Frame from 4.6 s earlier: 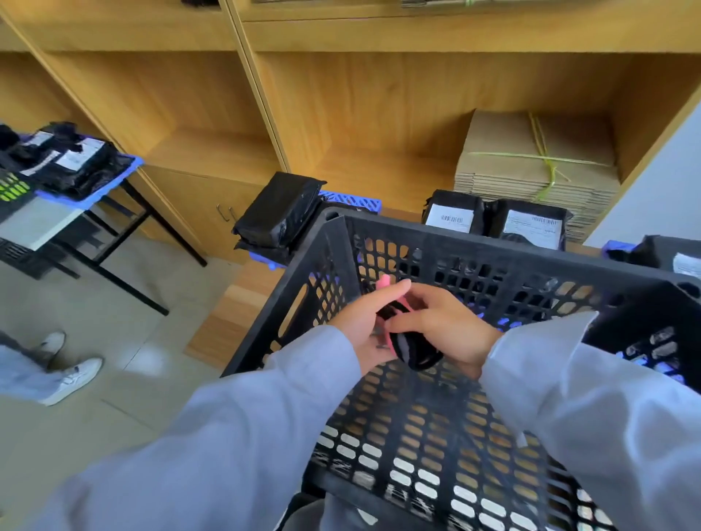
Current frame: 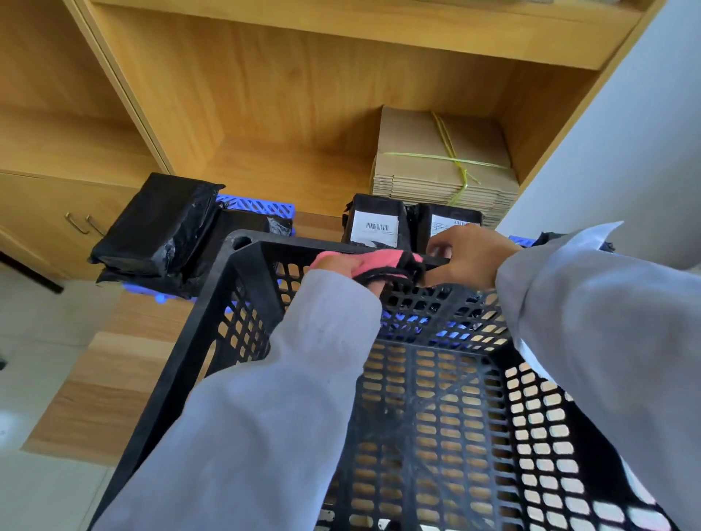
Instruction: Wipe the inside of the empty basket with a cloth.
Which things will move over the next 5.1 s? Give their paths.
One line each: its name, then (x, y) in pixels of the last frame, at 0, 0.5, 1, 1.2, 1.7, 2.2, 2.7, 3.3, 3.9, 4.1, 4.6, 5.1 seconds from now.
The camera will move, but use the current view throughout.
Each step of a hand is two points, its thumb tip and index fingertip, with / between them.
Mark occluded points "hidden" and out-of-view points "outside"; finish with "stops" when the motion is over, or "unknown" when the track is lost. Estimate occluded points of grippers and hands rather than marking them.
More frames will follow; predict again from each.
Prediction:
pink and grey cloth: (378, 264) (341, 329) (408, 356) (419, 363) (399, 344) (382, 314) (507, 241) (432, 350) (425, 347) (439, 331) (521, 305) (471, 375)
black plastic basket: (422, 405) (407, 412) (407, 412) (407, 412) (406, 412) (407, 414) (406, 407) (397, 410) (397, 416) (391, 414) (391, 409) (387, 407)
left hand: (362, 250)/(362, 255) (332, 313)/(336, 310) (398, 359)/(391, 359) (347, 288)/(358, 283) (364, 224)/(350, 256) (368, 229)/(351, 260) (370, 229)/(351, 260) (416, 231)/(391, 246) (407, 231)/(389, 250) (408, 231)/(390, 252) (413, 233)/(398, 249) (479, 249)/(460, 253)
right hand: (414, 276)/(428, 264) (417, 317)/(431, 276) (403, 349)/(378, 355) (404, 358)/(401, 365) (384, 340)/(379, 332) (379, 313)/(370, 311) (478, 254)/(481, 240) (412, 354)/(412, 353) (414, 349)/(409, 346) (428, 337)/(423, 331) (502, 311)/(503, 302) (465, 383)/(462, 376)

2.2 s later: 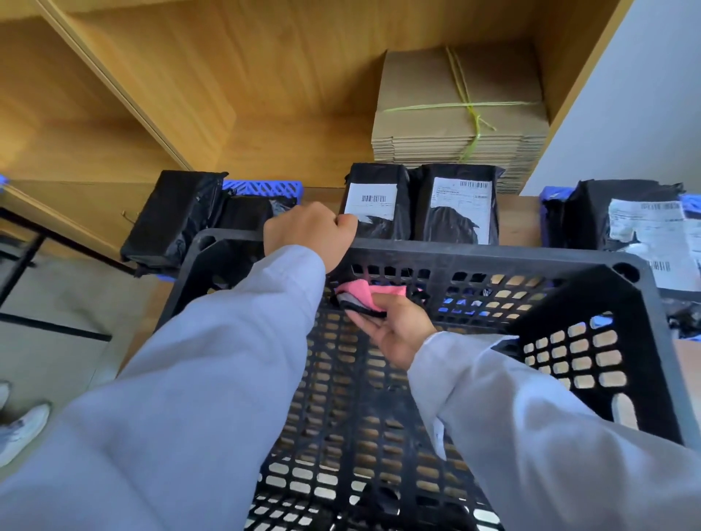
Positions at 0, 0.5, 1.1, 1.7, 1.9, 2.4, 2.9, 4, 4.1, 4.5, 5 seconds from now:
pink and grey cloth: (367, 297) (472, 216) (429, 329) (428, 323) (432, 310) (501, 286) (473, 355) (509, 289) (513, 282) (587, 245) (636, 525)
black plastic basket: (400, 394) (400, 386) (391, 389) (391, 395) (385, 393) (383, 389) (380, 387) (374, 373) (373, 378) (370, 379) (373, 395)
left hand: (335, 211)/(321, 246) (337, 212)/(325, 245) (388, 207)/(369, 225) (380, 208)/(366, 230) (378, 208)/(366, 232) (382, 211)/(372, 229) (463, 221)/(447, 225) (460, 220)/(444, 233) (462, 220)/(444, 233) (462, 219)/(446, 221) (485, 243)/(499, 255)
right hand: (362, 296)/(355, 293) (437, 234)/(443, 217) (407, 334)/(408, 333) (415, 326)/(413, 323) (419, 317)/(416, 310) (475, 295)/(484, 282) (464, 363)/(463, 355) unknown

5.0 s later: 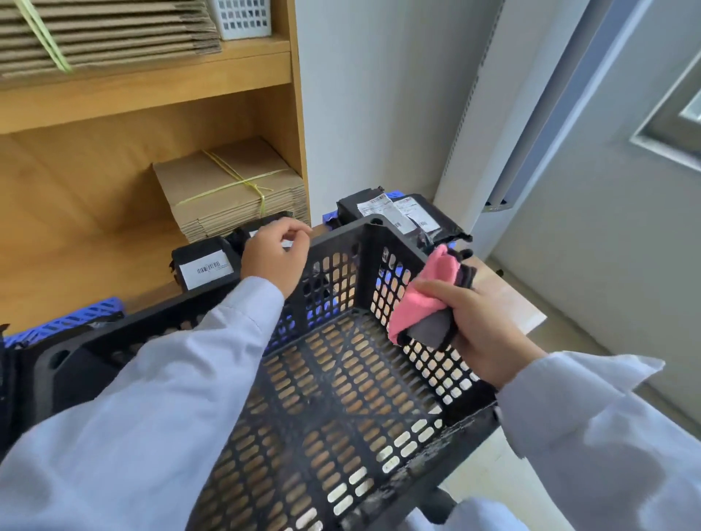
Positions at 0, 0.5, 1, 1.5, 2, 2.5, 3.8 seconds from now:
pink and grey cloth: (430, 299) (363, 351) (396, 339) (419, 302) (402, 299) (360, 333) (359, 310)
left hand: (304, 231)/(315, 234) (359, 341)/(363, 329) (410, 339)/(366, 300) (401, 304)/(353, 277) (379, 349)/(351, 341) (306, 357)/(309, 367) (328, 305)/(338, 282)
right hand: (410, 286)/(415, 286) (365, 312)/(361, 336) (420, 290)/(386, 307) (448, 272)/(421, 287) (436, 230)/(423, 227) (389, 282)/(391, 284) (368, 319)/(371, 308)

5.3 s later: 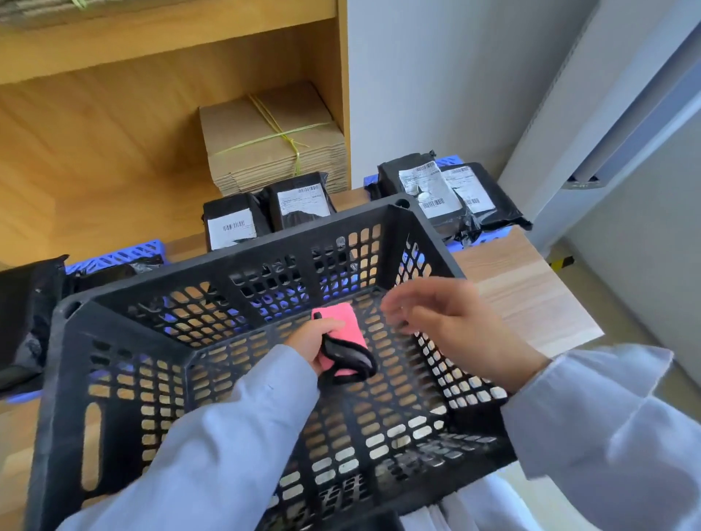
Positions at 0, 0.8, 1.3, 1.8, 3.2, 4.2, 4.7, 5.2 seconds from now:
pink and grey cloth: (344, 340) (384, 292) (393, 337) (403, 362) (425, 428) (376, 357) (372, 381) (354, 328)
black plastic basket: (285, 383) (318, 358) (311, 360) (312, 356) (306, 356) (304, 361) (300, 361) (315, 363)
left hand: (347, 328)/(349, 331) (373, 313)/(381, 301) (398, 349)/(409, 330) (398, 343)/(406, 353) (435, 424)/(418, 432) (367, 368)/(382, 365) (380, 387)/(371, 384) (349, 340)/(356, 345)
right hand: (403, 311)/(382, 306) (442, 277)/(445, 263) (440, 277)/(445, 263) (443, 277)/(447, 258) (440, 275)/(449, 255) (439, 276)/(448, 262) (442, 274)/(453, 255) (443, 273)/(457, 255)

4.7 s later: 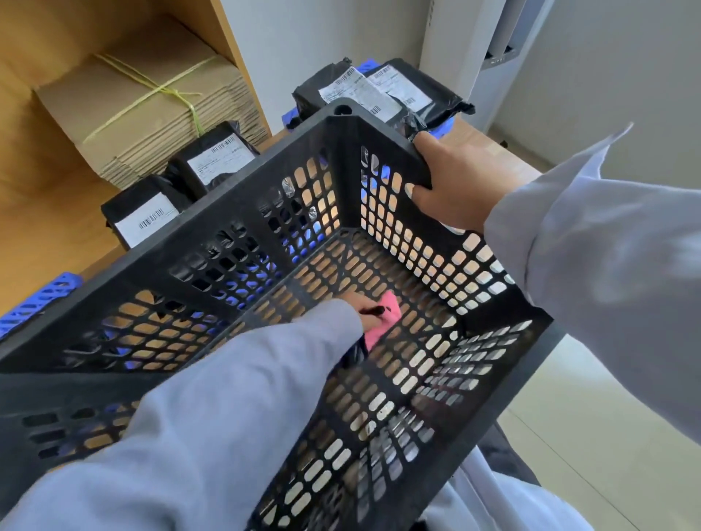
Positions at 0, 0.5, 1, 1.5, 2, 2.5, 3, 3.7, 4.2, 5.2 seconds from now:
pink and grey cloth: (378, 322) (337, 278) (396, 360) (375, 322) (383, 326) (428, 363) (353, 296) (269, 309) (265, 309) (270, 338)
black plastic basket: (296, 334) (311, 329) (306, 332) (309, 329) (309, 330) (308, 331) (285, 350) (310, 333) (310, 333) (305, 339)
left hand: (388, 325)/(377, 326) (337, 292)/(347, 295) (394, 376)/(408, 375) (382, 318)/(378, 326) (380, 341)/(381, 347) (419, 380)/(415, 376) (352, 284)/(342, 280) (240, 298)/(243, 320) (253, 484)/(252, 467) (234, 523)/(253, 512)
right hand: (415, 176)/(420, 151) (416, 174)/(423, 149) (416, 176)/(417, 149) (420, 177)/(416, 150) (420, 173)/(417, 142) (417, 176)/(416, 145) (382, 209)/(376, 166) (257, 302)/(273, 298) (314, 298)/(290, 296) (276, 330)/(281, 327)

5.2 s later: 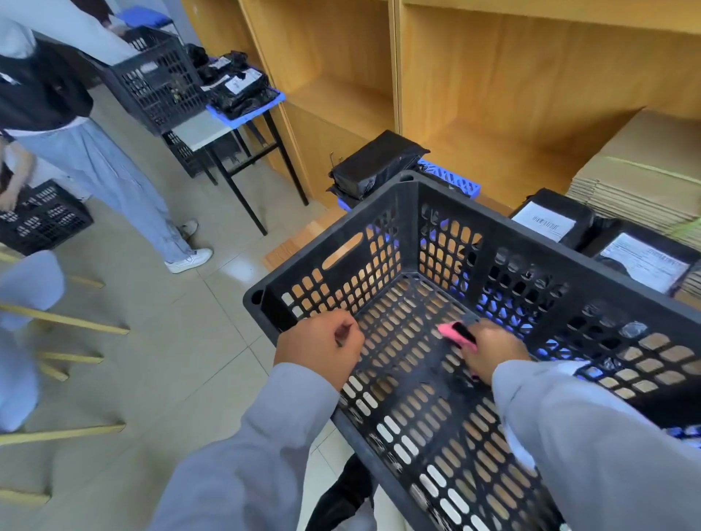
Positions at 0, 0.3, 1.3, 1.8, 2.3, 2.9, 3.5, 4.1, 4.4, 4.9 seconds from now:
pink and grey cloth: (457, 335) (479, 340) (453, 355) (461, 346) (416, 456) (459, 319) (367, 409) (428, 332) (440, 305) (382, 363)
black plastic basket: (460, 367) (459, 366) (464, 377) (454, 367) (454, 366) (445, 364) (446, 365) (448, 367) (446, 363) (442, 360)
left hand: (353, 319)/(355, 331) (354, 315)/(356, 330) (325, 319)/(322, 299) (299, 334)/(280, 319) (299, 335)/(283, 317) stops
right hand: (465, 339)/(467, 344) (499, 353)/(493, 341) (463, 363)/(466, 361) (474, 365)/(475, 342) (414, 447)/(397, 436) (478, 334)/(475, 320) (386, 420)/(360, 412) (429, 331)/(427, 330) (454, 320)/(453, 312) (398, 378)/(392, 373)

